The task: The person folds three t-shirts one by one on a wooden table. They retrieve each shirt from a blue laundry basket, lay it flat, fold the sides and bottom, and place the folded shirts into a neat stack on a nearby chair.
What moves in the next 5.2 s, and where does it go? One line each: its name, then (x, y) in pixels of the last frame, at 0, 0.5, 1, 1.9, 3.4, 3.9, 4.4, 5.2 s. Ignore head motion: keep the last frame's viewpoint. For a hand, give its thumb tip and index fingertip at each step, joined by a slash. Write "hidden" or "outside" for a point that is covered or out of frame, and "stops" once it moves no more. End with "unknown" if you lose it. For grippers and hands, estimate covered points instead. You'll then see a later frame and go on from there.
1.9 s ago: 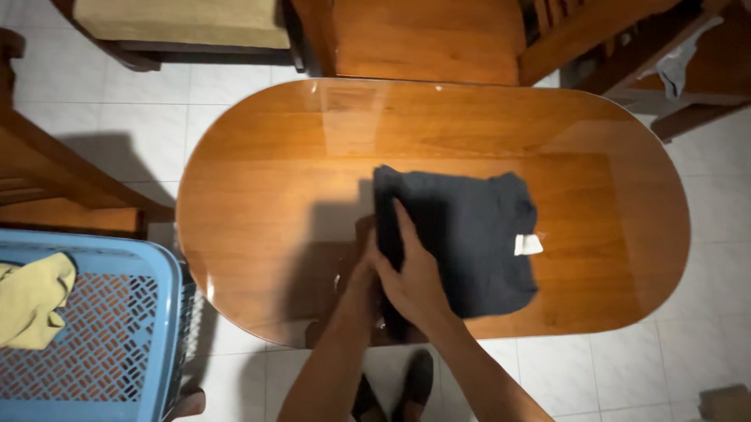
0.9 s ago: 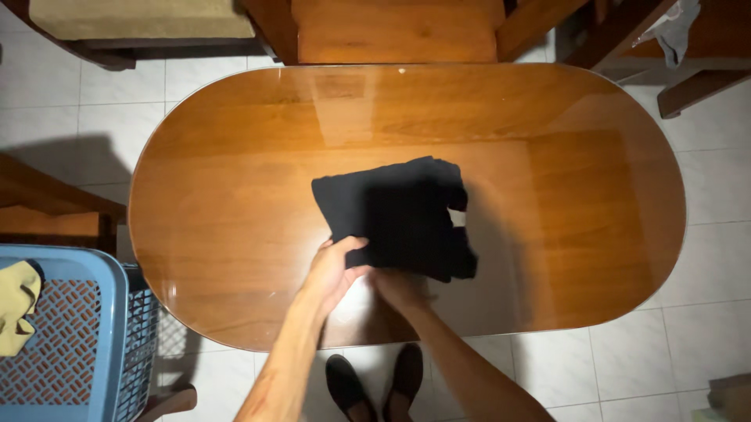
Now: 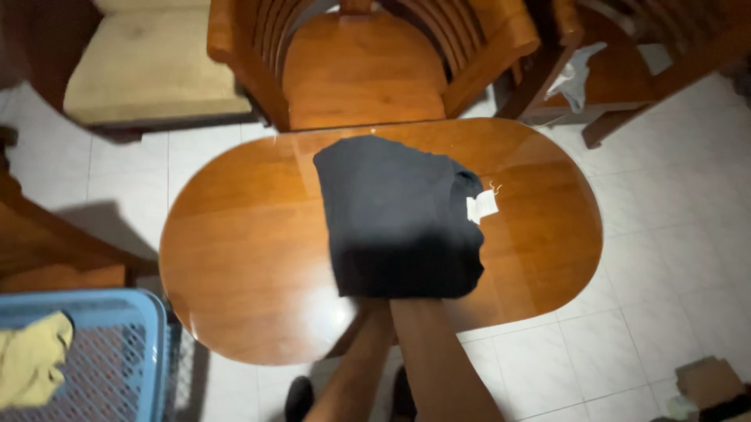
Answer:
black t-shirt: (399, 220) (380, 182) (437, 295) outside outside outside hidden hidden
left hand: (356, 255)/(380, 270) (276, 128)/(343, 127) (350, 173)/(418, 190) outside outside (507, 395)/(523, 357) (283, 273)/(292, 227) outside
right hand: (401, 198)/(385, 202) (442, 208)/(433, 216) (509, 325)/(500, 328) outside outside outside (409, 346)/(445, 304) (177, 394)/(192, 386)

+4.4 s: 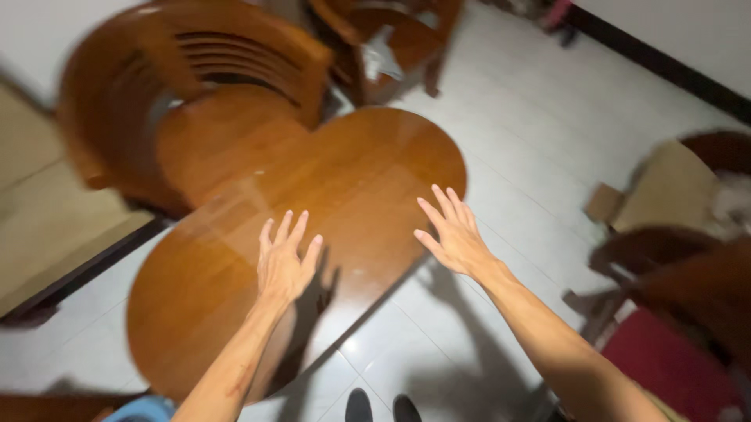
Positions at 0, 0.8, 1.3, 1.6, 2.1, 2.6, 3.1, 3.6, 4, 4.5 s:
left hand: (319, 243)/(305, 214) outside outside outside outside outside outside outside outside outside
right hand: (418, 234)/(422, 201) (300, 361)/(305, 352) outside outside outside outside outside outside outside outside

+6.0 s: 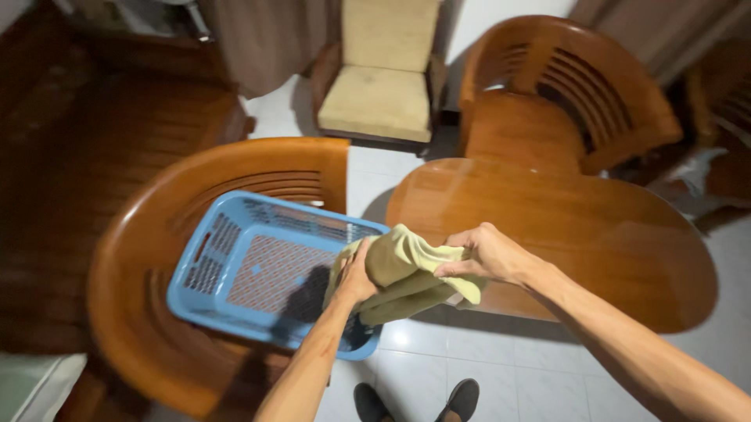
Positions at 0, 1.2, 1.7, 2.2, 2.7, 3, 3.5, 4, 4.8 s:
pale yellow printed t-shirt: (405, 275) (484, 249) (477, 225) (467, 242) (511, 260) (502, 258) (509, 253) (508, 258) (536, 238)
left hand: (383, 289)/(365, 233) (504, 202)/(479, 179) (466, 187)/(477, 192) (407, 210)/(400, 209) (493, 242)/(492, 237) (487, 241)/(491, 232) (445, 231)/(454, 228) (455, 246)/(450, 240) (438, 216)/(441, 209)
right hand: (436, 273)/(442, 262) (513, 214)/(504, 212) (491, 243)/(495, 217) (512, 238)/(509, 233) (538, 263)/(541, 250) (565, 278)/(568, 273) (579, 250)/(584, 243) (623, 258)/(628, 251) (689, 239)/(676, 231)

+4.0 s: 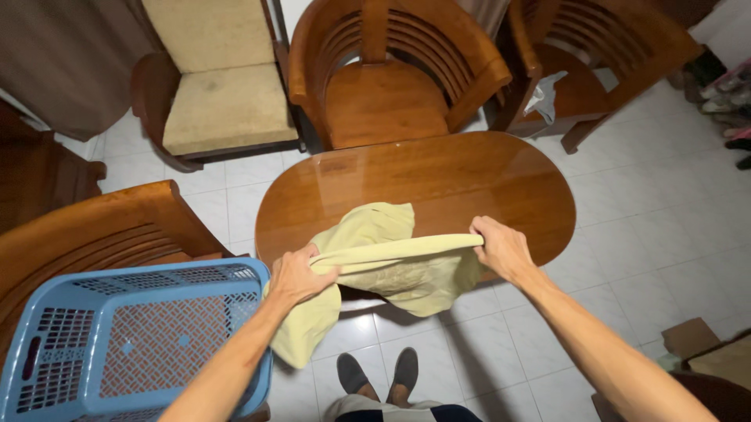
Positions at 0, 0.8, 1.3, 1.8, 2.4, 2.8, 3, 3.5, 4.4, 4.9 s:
pale yellow printed t-shirt: (381, 264) (406, 233) (411, 255) (385, 273) (337, 108) (344, 163) (347, 181) (360, 180) (362, 219) (364, 222)
left hand: (321, 269)/(317, 263) (298, 242)/(300, 231) (308, 265)/(301, 260) (272, 228)/(261, 216) (200, 68)/(196, 44) (222, 190)/(219, 183) (235, 217)/(230, 207) (261, 210)/(262, 202) (243, 273)/(237, 281) (272, 280)/(277, 281)
right hand: (476, 242)/(478, 236) (528, 207)/(518, 201) (544, 225)/(533, 221) (468, 220)/(472, 210) (464, 84)/(472, 77) (444, 163)/(449, 157) (451, 182)/(447, 173) (479, 161)/(470, 156) (480, 239)/(482, 232) (468, 228)/(475, 233)

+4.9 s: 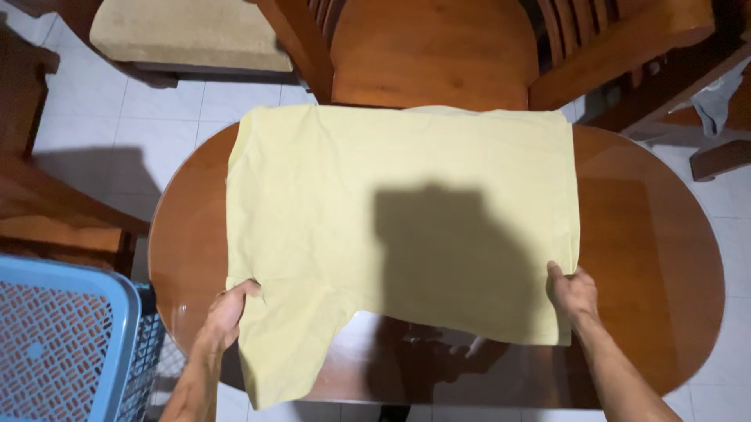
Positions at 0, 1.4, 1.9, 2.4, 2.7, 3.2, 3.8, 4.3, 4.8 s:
pale yellow printed t-shirt: (399, 225) (440, 235) (422, 228) (413, 210) (419, 192) (422, 203) (405, 215) (394, 211) (401, 215)
left hand: (257, 289)/(267, 286) (306, 300)/(315, 297) (282, 351)/(294, 346) (280, 308)/(305, 303) (313, 345)/(321, 327) (289, 342)/(271, 349) (269, 360)/(275, 355) (285, 402)/(280, 395) (263, 398)/(253, 391)
right hand: (549, 265)/(557, 272) (325, 320)/(317, 307) (372, 343)/(382, 345) (375, 304)/(357, 298) (353, 336)/(356, 332) (512, 326)/(535, 327) (565, 322)/(565, 325) (564, 327)/(564, 337) (570, 339)/(573, 339)

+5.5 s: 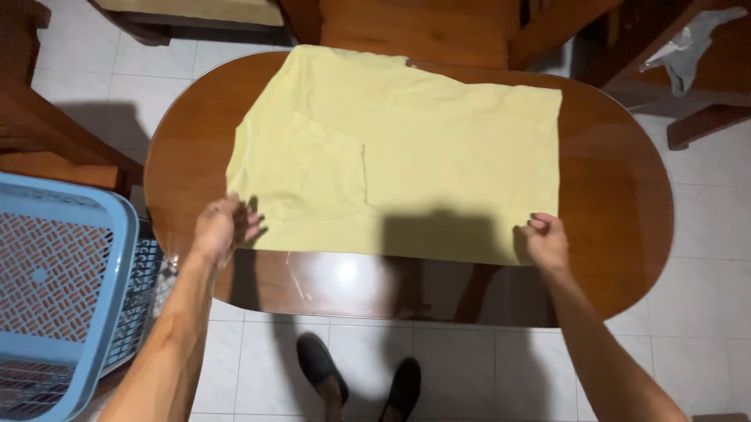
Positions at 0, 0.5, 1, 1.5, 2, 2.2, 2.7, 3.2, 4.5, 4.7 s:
pale yellow printed t-shirt: (397, 166) (437, 185) (448, 182) (412, 178) (395, 174) (384, 172) (376, 218) (396, 225) stops
left hand: (234, 195)/(242, 203) (295, 206)/(284, 193) (327, 154)/(331, 155) (276, 258)/(283, 246) (265, 268)/(274, 246) (260, 254)/(267, 249) (264, 315)/(258, 293) (269, 185)/(264, 173) (337, 85)/(336, 97) (331, 86)/(321, 76)
right hand: (527, 226)/(537, 217) (381, 194)/(397, 182) (387, 179)/(397, 186) (364, 253)/(352, 245) (496, 284)/(488, 250) (510, 270)/(501, 256) (499, 299)/(490, 284) (431, 164)/(433, 156) (392, 114)/(390, 104) (411, 130)/(413, 120)

